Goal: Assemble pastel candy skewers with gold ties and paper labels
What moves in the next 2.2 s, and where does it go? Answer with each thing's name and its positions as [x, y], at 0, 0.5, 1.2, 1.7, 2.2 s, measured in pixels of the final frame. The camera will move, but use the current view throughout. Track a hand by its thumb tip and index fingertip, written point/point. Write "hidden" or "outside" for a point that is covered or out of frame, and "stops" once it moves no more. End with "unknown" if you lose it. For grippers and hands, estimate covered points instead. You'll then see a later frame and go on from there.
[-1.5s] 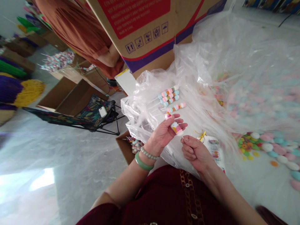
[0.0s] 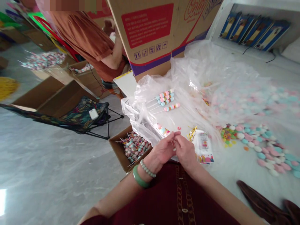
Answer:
pastel candy skewer in printed wrapper: [165, 131] [181, 133] [179, 125] [183, 124] [191, 124]
left hand: [175, 134]/[180, 135] [182, 142]/[180, 154] [175, 133]/[174, 138] [181, 132]/[180, 136] [185, 131]/[182, 138]
right hand: [174, 140]/[173, 143] [181, 139]/[181, 134] [196, 134]/[193, 135] [199, 129]/[197, 130] [186, 134]/[181, 128]

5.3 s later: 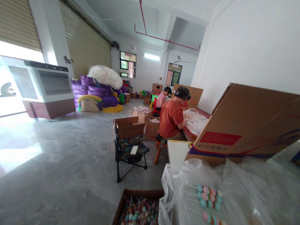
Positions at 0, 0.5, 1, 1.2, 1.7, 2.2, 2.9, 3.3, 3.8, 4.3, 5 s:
pastel candy skewer: [214, 220] [214, 220] [214, 220] [214, 220] [214, 220] [214, 220] outside outside outside outside outside
clear printed candy wrapper: hidden hidden outside outside outside outside [191, 214] [200, 220] [203, 222] [202, 221] outside

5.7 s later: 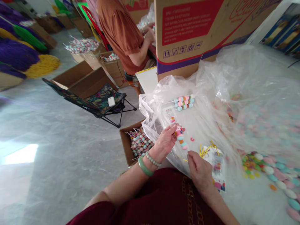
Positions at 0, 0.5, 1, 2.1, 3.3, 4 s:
pastel candy skewer: [181, 139] [184, 139] [183, 139] [184, 132] [182, 131] [182, 133]
left hand: [178, 125]/[179, 124] [180, 127]/[181, 127] [181, 128]/[181, 127] [182, 119]/[186, 121] [180, 118]/[182, 118] [183, 121]/[185, 123]
right hand: [190, 157]/[187, 156] [191, 154]/[191, 155] [188, 153]/[187, 155] [190, 149]/[187, 151] [192, 145]/[191, 148] [189, 148]/[187, 152]

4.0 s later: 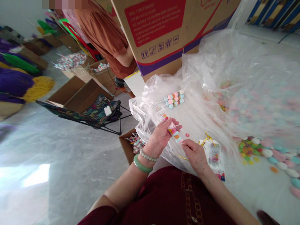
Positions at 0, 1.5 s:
left hand: [172, 119]/[174, 121] [172, 121]/[178, 126]

